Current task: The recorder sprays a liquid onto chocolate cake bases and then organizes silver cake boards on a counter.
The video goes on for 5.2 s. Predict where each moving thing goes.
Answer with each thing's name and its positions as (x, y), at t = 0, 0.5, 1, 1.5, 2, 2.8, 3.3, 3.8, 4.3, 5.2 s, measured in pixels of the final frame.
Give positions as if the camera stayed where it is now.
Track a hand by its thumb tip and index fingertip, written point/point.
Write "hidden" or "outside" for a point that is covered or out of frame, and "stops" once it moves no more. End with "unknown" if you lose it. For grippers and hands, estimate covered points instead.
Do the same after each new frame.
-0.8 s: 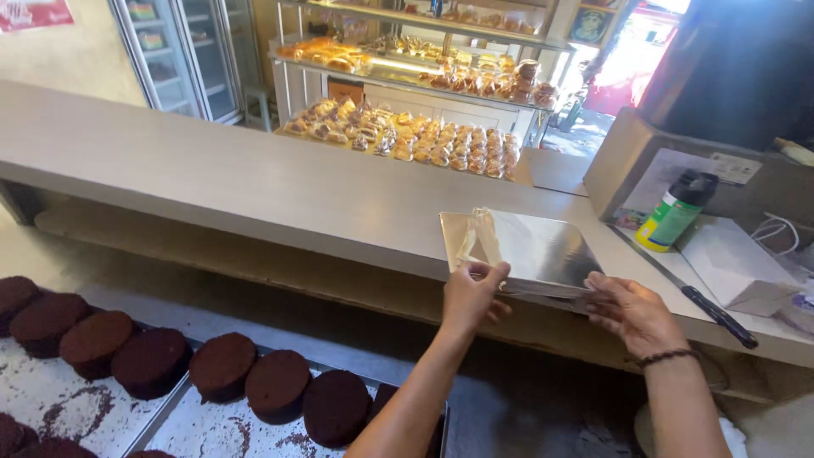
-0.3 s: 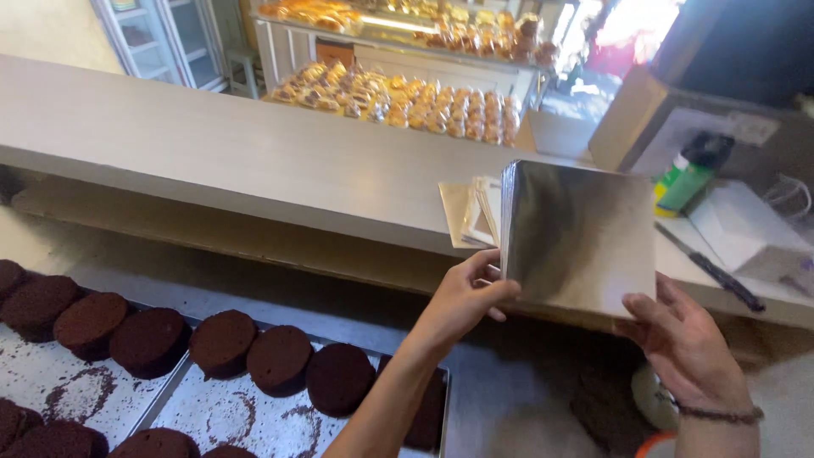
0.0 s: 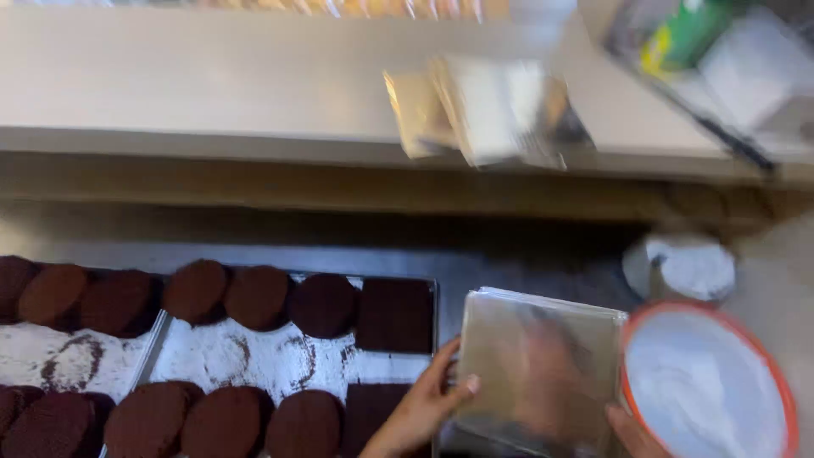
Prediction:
stack of silver cake boards: (541, 369) (445, 413) (415, 426) (377, 419) (391, 427) (375, 398) (383, 408) (425, 411) (423, 400) (385, 379)
left hand: (479, 381)/(469, 336) (385, 429)/(378, 417) (381, 432)/(379, 415) (338, 441)/(337, 420) (358, 430)/(354, 409) (337, 415)/(337, 402) (346, 414)/(346, 396) (371, 411)/(373, 402) (370, 401)/(371, 389) (337, 385)/(337, 373)
right hand: (604, 399)/(598, 362) (534, 429)/(524, 422) (489, 433)/(470, 422) (537, 448)/(531, 424) (518, 417)/(517, 412) (528, 438)/(521, 414) (513, 405)/(515, 393) (499, 408)/(485, 397) (494, 410)/(492, 405) (513, 412)/(513, 393)

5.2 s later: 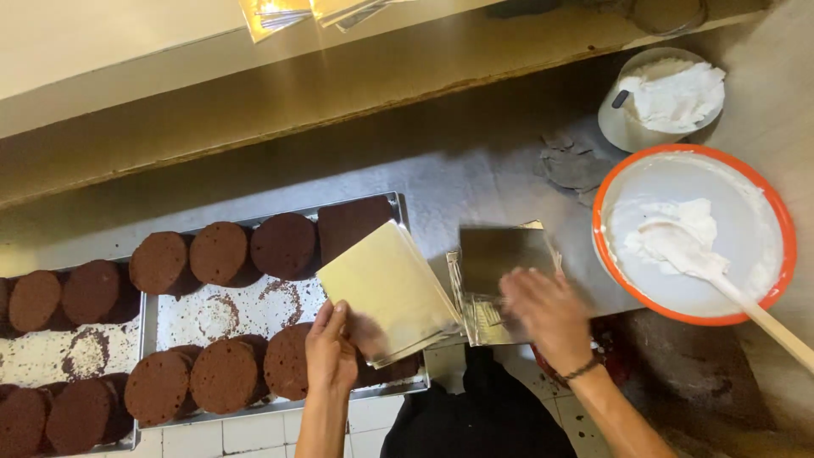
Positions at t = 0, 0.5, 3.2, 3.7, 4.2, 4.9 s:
stack of silver cake boards: (388, 293) (405, 290) (510, 234) stops
bunch of foil cake boards with brown backs: (346, 11) (346, 11) (346, 11) outside (226, 53) (234, 182)
left hand: (342, 308)/(342, 297) (360, 309)/(358, 301) (300, 13)/outside (249, 5)/outside (219, 164)/(244, 171) (232, 249)/(236, 241)
right hand: (517, 296)/(516, 278) (524, 275)/(537, 267) unknown

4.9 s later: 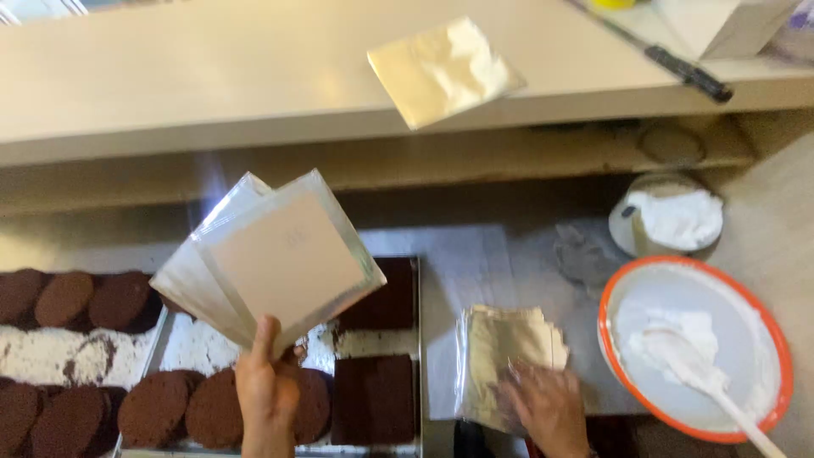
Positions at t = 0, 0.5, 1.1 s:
bunch of foil cake boards with brown backs: (273, 261) (260, 281) (422, 343)
gold foil cake board: (441, 73) (411, 95) hidden
left hand: (261, 321)/(265, 314) (249, 353)/(256, 348) (375, 371)/(379, 369)
right hand: (509, 385)/(514, 361) (449, 150)/(435, 127) (513, 407)/(519, 383)

